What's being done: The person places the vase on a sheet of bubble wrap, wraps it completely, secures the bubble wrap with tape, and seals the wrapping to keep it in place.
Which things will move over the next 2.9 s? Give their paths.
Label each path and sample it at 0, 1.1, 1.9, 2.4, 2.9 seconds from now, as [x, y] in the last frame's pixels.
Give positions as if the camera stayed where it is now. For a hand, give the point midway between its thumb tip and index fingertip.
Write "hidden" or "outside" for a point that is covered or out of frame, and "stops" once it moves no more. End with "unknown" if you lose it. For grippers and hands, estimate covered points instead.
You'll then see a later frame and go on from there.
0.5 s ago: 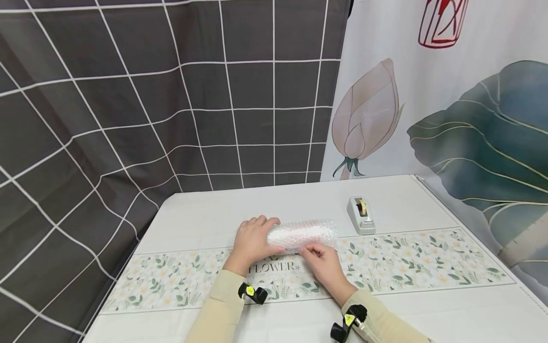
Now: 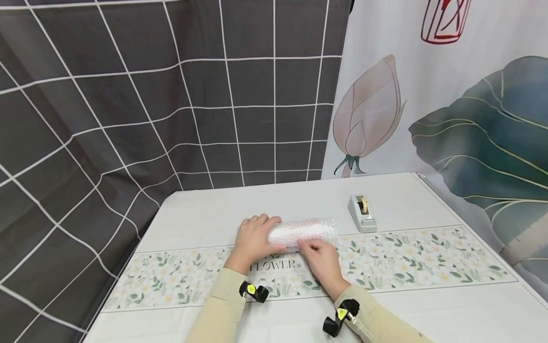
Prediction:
bubble-wrapped vase: [301, 232] [301, 233] [298, 223] [290, 227] [290, 219]
left hand: [287, 236] [287, 235] [288, 227] [283, 221] [280, 217]
right hand: [304, 250] [306, 260] [301, 240] [305, 228] [306, 218]

